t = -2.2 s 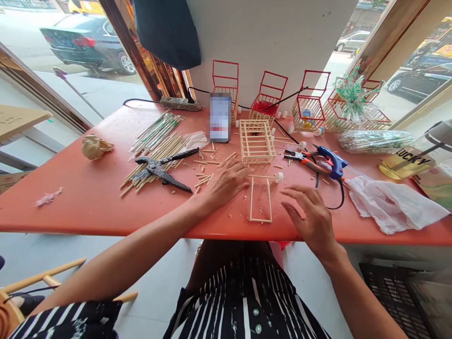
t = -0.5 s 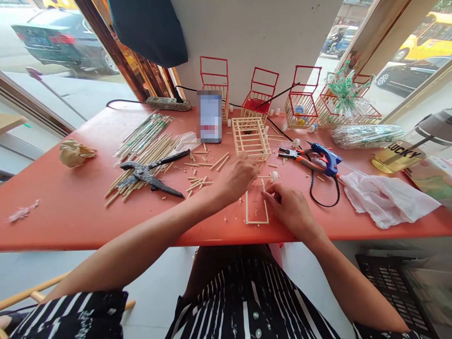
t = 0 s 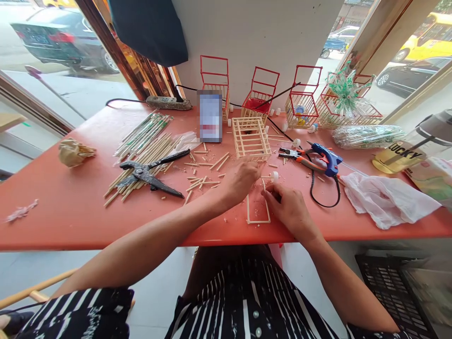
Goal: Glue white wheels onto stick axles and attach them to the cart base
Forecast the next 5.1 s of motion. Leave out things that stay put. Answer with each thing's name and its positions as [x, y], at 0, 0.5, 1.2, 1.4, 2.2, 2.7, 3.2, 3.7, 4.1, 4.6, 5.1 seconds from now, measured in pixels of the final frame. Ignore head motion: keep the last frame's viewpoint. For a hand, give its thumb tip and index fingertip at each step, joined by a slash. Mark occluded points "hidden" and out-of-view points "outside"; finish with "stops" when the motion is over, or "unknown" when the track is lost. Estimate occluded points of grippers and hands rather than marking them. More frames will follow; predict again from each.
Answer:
blue hot glue gun: [327, 157] [327, 157] [327, 157] [327, 157] [327, 157] [327, 157] [327, 158] [343, 148] [350, 163] [314, 186] [305, 187]
left hand: [254, 175]/[252, 185] [254, 174]/[252, 186] [238, 173]/[246, 176] [241, 175]/[242, 182] stops
right hand: [264, 191]/[265, 197] [264, 190]/[264, 196] [255, 215]/[255, 209] [250, 220]/[250, 217] [248, 218]/[246, 216] [304, 191]/[301, 183] [334, 152]/[336, 176] [339, 150]/[339, 160] [348, 170]/[344, 181] [304, 197]/[301, 198] [298, 198]/[296, 200]

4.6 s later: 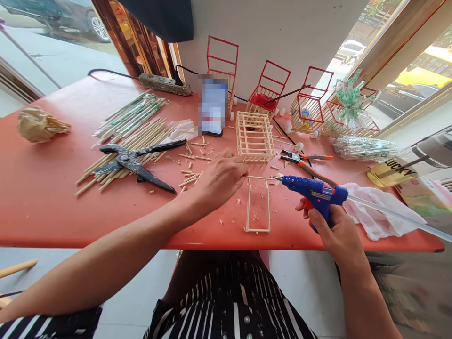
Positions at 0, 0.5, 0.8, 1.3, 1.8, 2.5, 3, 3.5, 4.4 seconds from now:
blue hot glue gun: [318, 194] [307, 194] [305, 193] [305, 193] [305, 193] [305, 193] [306, 191] [307, 197] [305, 185]
right hand: [308, 206]/[303, 205] [301, 205]/[296, 207] [300, 205]/[298, 208] [299, 203]/[300, 208] [300, 204]/[303, 211] [299, 203]/[301, 208] [299, 201]/[301, 207] [301, 206]/[304, 211] [301, 193]/[304, 197]

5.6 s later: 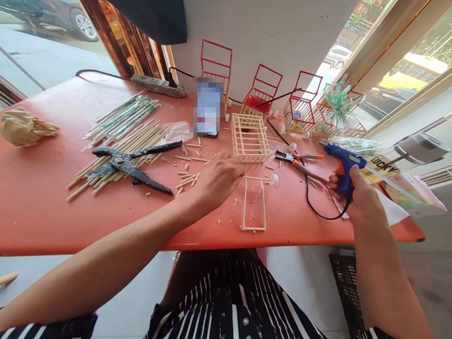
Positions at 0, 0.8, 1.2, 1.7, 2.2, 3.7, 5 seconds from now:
blue hot glue gun: [347, 165] [318, 167] stops
stick axle with two white wheels: [254, 178] [255, 178] [256, 175] [262, 171] [263, 171] [268, 177] [260, 173]
left hand: [239, 175]/[238, 182] [240, 173]/[239, 181] [242, 170]/[241, 179] [247, 168]/[247, 178] [245, 170]/[249, 178] [250, 180]/[266, 178] [247, 169]/[257, 167]
right hand: [350, 159]/[339, 171] [319, 165]/[328, 187] [294, 190]/[284, 199] [270, 189]/[260, 193] [268, 185]/[259, 194] [269, 193]/[261, 199] [266, 190]/[259, 197]

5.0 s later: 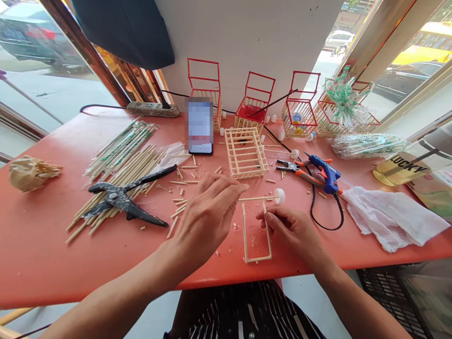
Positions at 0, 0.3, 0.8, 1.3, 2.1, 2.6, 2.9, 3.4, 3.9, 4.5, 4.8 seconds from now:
left hand: [238, 195]/[250, 192] [234, 200]/[236, 204] [231, 202]/[235, 205] [238, 201]/[239, 205] [243, 202]/[238, 208] [249, 208]/[241, 210] [248, 208]/[241, 210] [249, 209]/[239, 211] [247, 207]/[239, 209] [242, 247]/[241, 255] [244, 251]/[246, 256]
right hand: [265, 213]/[258, 220] [267, 209]/[268, 222] [270, 217]/[271, 212] [255, 258]/[244, 250] [252, 257]/[243, 250] [253, 258]/[244, 250] [252, 257]/[243, 249] [283, 250]/[274, 239] [273, 253]/[268, 248] stops

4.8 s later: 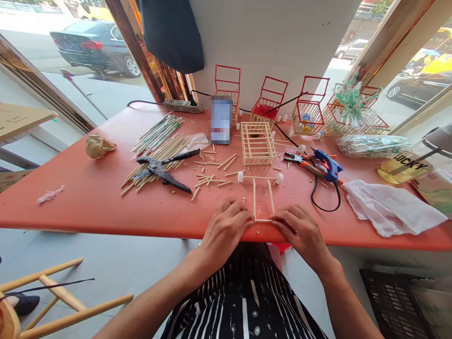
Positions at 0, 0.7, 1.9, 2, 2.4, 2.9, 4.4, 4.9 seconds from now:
left hand: [251, 217]/[253, 222] [225, 204]/[227, 212] [217, 211]/[218, 217] [220, 205]/[222, 210] [243, 198]/[241, 205] [191, 176]/[193, 179] [258, 230]/[255, 240] [213, 189]/[218, 193]
right hand: [275, 221]/[271, 220] [274, 220]/[272, 221] [276, 220]/[272, 221] [276, 220]/[272, 221] [276, 220]/[272, 220] [276, 221]/[272, 221] [263, 210]/[264, 218] [279, 166]/[278, 172]

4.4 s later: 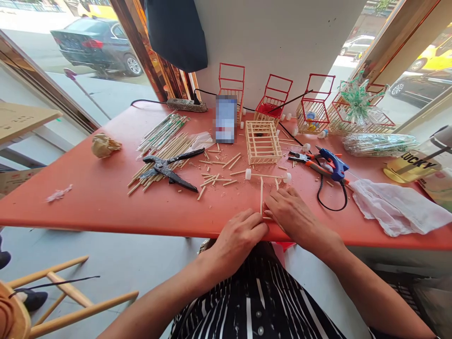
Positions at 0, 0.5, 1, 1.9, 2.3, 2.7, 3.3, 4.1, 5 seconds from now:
left hand: [265, 230]/[261, 240] [220, 189]/[225, 193] [223, 186]/[225, 193] [234, 166]/[234, 166] [252, 177]/[257, 171] [251, 181]/[259, 173] [247, 178]/[250, 173] stops
right hand: [269, 210]/[270, 217] [286, 166]/[284, 172] [302, 148]/[299, 154] [300, 149]/[296, 154] [300, 150]/[295, 154] [288, 162]/[290, 167] [287, 183]/[289, 178] [287, 182]/[285, 178] [285, 176]/[289, 173]

